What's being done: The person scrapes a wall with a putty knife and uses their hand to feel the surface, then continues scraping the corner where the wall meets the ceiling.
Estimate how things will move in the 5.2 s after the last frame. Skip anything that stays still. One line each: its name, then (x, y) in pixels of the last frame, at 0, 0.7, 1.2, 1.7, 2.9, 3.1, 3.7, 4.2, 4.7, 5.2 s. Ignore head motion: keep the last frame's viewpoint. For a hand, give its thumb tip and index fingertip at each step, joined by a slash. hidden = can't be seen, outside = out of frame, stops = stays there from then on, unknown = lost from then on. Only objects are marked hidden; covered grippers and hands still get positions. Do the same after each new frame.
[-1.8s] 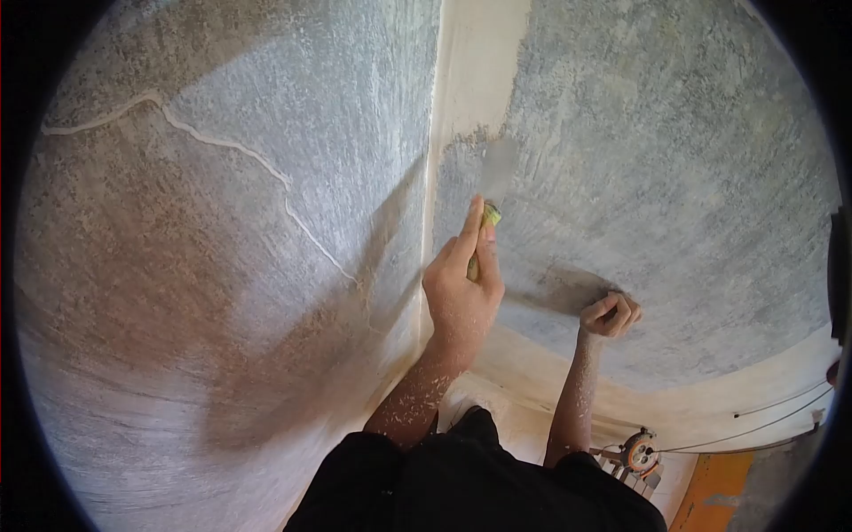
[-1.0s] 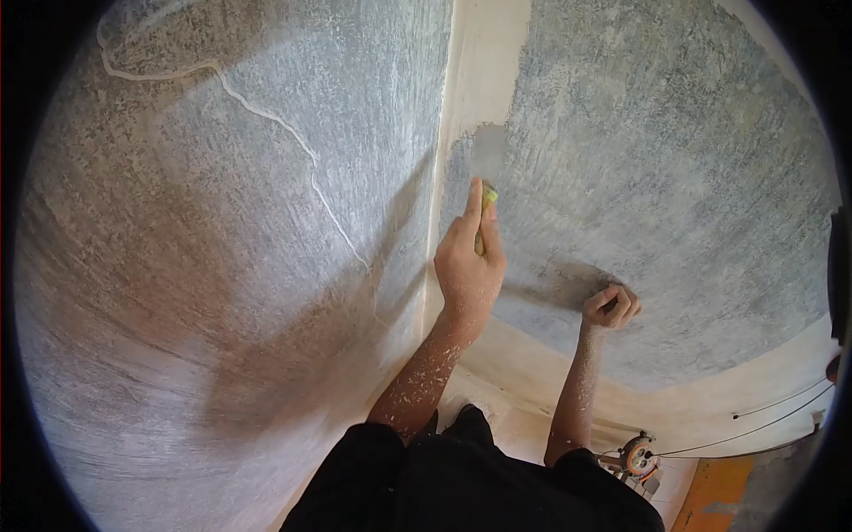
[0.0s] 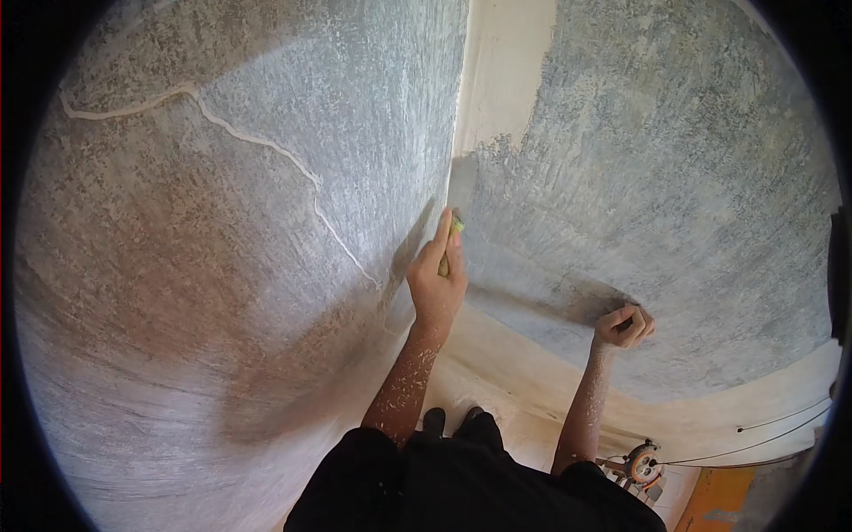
putty knife with green handle: (457, 218) (458, 233) (460, 176) (463, 215) (463, 196) (469, 217) (488, 206) (478, 242) (500, 200) (488, 212)
left hand: (455, 240)/(446, 215) (452, 244)/(447, 218) (456, 208)/(451, 177) (459, 236)/(455, 209) (463, 213)/(457, 183) (466, 237)/(461, 209) (488, 226)/(485, 196) (479, 264)/(471, 237) (501, 221)/(491, 187) (484, 235)/(480, 206)
right hand: (631, 307)/(628, 310) (636, 307)/(631, 308) (633, 308)/(628, 310) (637, 306)/(630, 308) (630, 308)/(627, 309) (649, 302)/(648, 300) (699, 160)/(736, 127) unknown

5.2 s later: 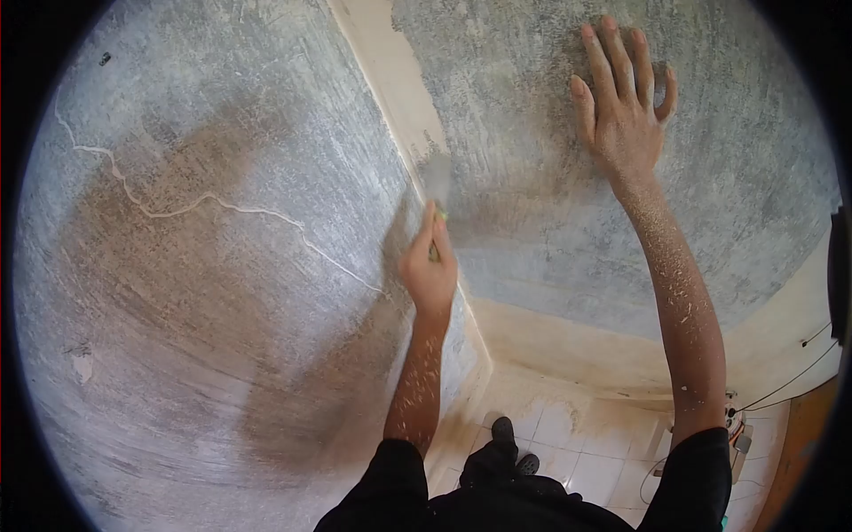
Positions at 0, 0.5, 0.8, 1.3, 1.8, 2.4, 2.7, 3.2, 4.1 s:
putty knife with green handle: (438, 209) (443, 219) (386, 79) (409, 131) (436, 219) (435, 192) (431, 192) (439, 189) (448, 210)
left hand: (442, 228)/(430, 207) (446, 228)/(433, 206) (397, 108)/(387, 92) (412, 150)/(401, 129) (443, 233)/(433, 212) (434, 213)/(425, 191) (432, 209)/(421, 188) (445, 215)/(433, 192) (452, 229)/(443, 207)

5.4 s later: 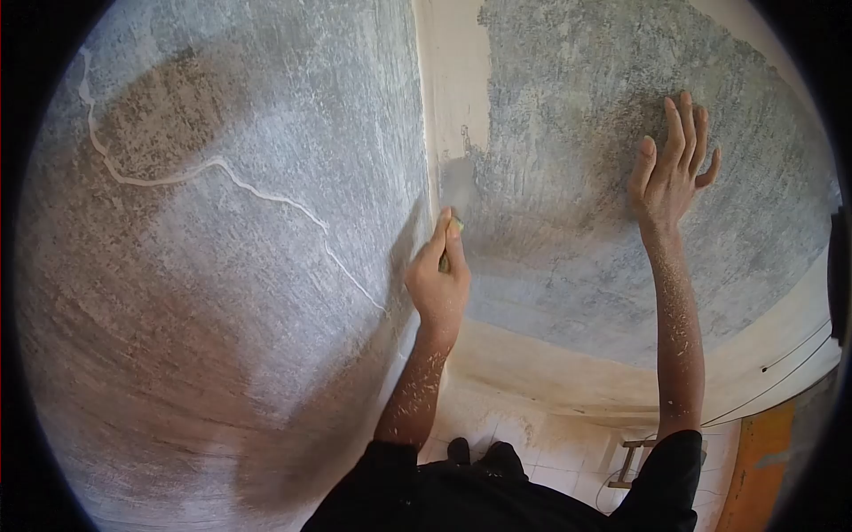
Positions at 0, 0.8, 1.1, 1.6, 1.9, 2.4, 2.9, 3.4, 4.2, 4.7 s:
putty knife with green handle: (454, 218) (449, 224) (449, 212) (454, 243) (451, 237) (454, 197) (452, 226) (456, 196) (453, 231) (458, 202)
left hand: (459, 238)/(451, 217) (450, 243)/(442, 220) (451, 234)/(441, 213) (456, 258)/(446, 239) (455, 248)/(448, 227) (458, 223)/(445, 202) (454, 242)/(445, 221) (461, 217)/(450, 196) (456, 246)/(446, 224) (462, 223)/(452, 202)

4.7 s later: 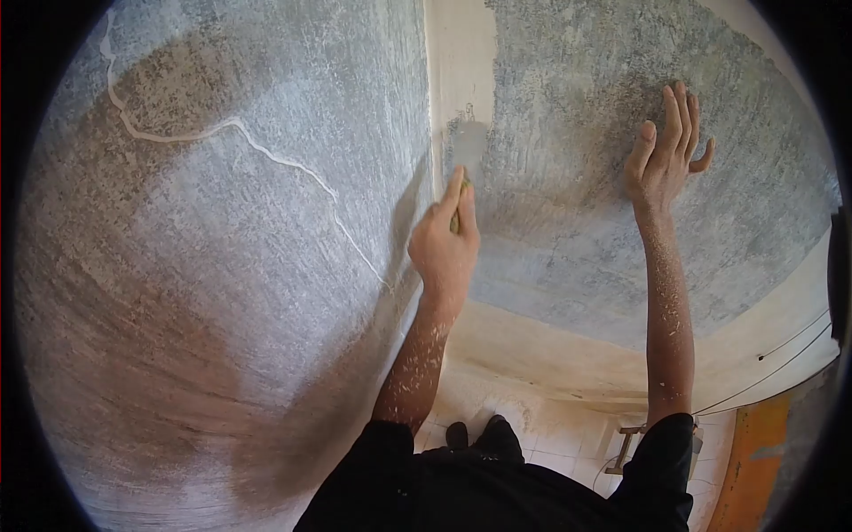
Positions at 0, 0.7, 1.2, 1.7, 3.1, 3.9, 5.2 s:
putty knife with green handle: (463, 177) (447, 184) (449, 199) (444, 180) (457, 185) (456, 189) (484, 198)
left hand: (468, 197)/(457, 178) (453, 199)/(442, 179) (452, 207)/(441, 187) (451, 197)/(439, 180) (462, 201)/(451, 180) (458, 193)/(446, 174) (467, 205)/(492, 221)
right hand: (647, 124)/(664, 88) (650, 131)/(665, 94) (646, 127)/(664, 88) (644, 130)/(661, 91) (641, 125)/(661, 90) (643, 127)/(665, 91) (648, 278)/(681, 275)

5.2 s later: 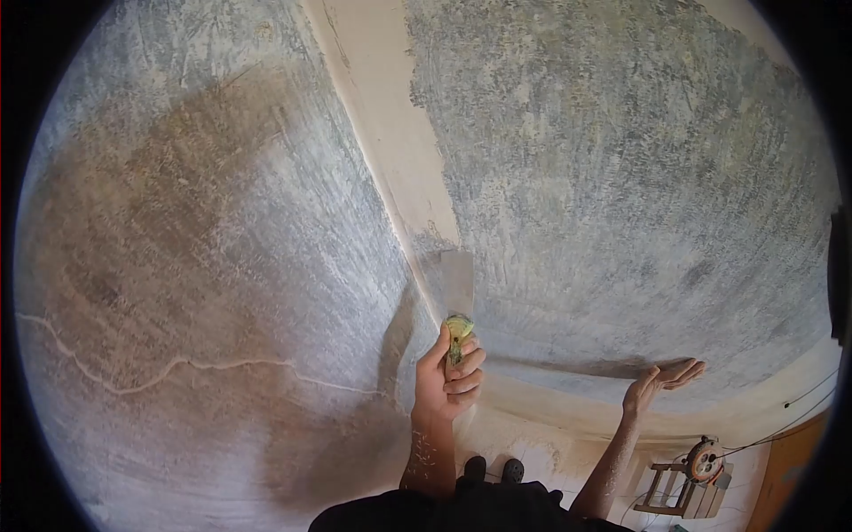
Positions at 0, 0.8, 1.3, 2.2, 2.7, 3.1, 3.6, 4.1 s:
putty knife with green handle: (458, 319) (454, 317) (451, 318) (429, 295) (424, 301) (418, 298) stops
left hand: (441, 326)/(463, 348) (435, 319)/(473, 334) (430, 318)/(467, 335) (408, 307)/(451, 322) (403, 306)/(441, 319) (398, 306)/(438, 318) (403, 301)/(439, 313) (396, 298)/(437, 313)
right hand: (654, 369)/(695, 358) (650, 367)/(668, 357) (652, 365)/(697, 358) (537, 354)/(594, 346) (539, 355)/(595, 346) unknown

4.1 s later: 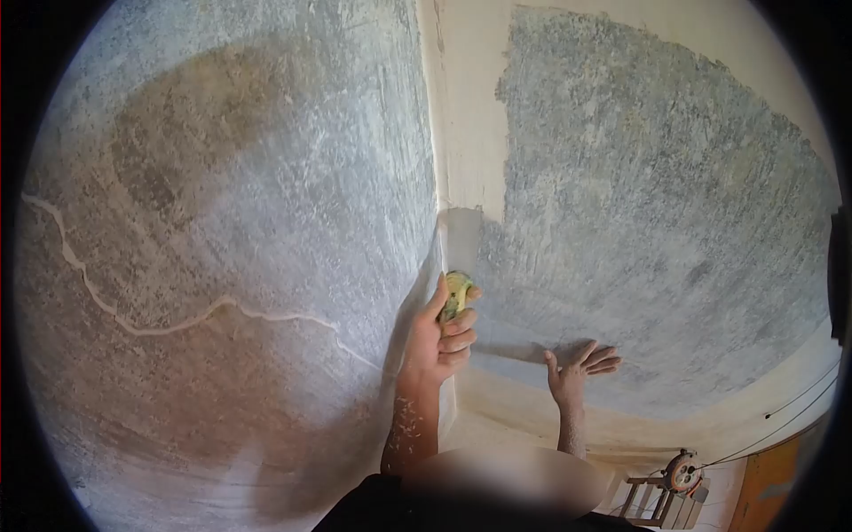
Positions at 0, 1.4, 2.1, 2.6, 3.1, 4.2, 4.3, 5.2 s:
putty knife with green handle: (458, 274) (452, 253) (447, 256) (456, 271) (461, 289) (494, 284) stops
left hand: (437, 276)/(475, 293) (429, 257)/(473, 271) (427, 266)/(461, 279) (437, 275)/(465, 292) (447, 291)/(474, 310) (475, 287)/(496, 320) (472, 292)/(493, 323) (473, 277)/(490, 312)

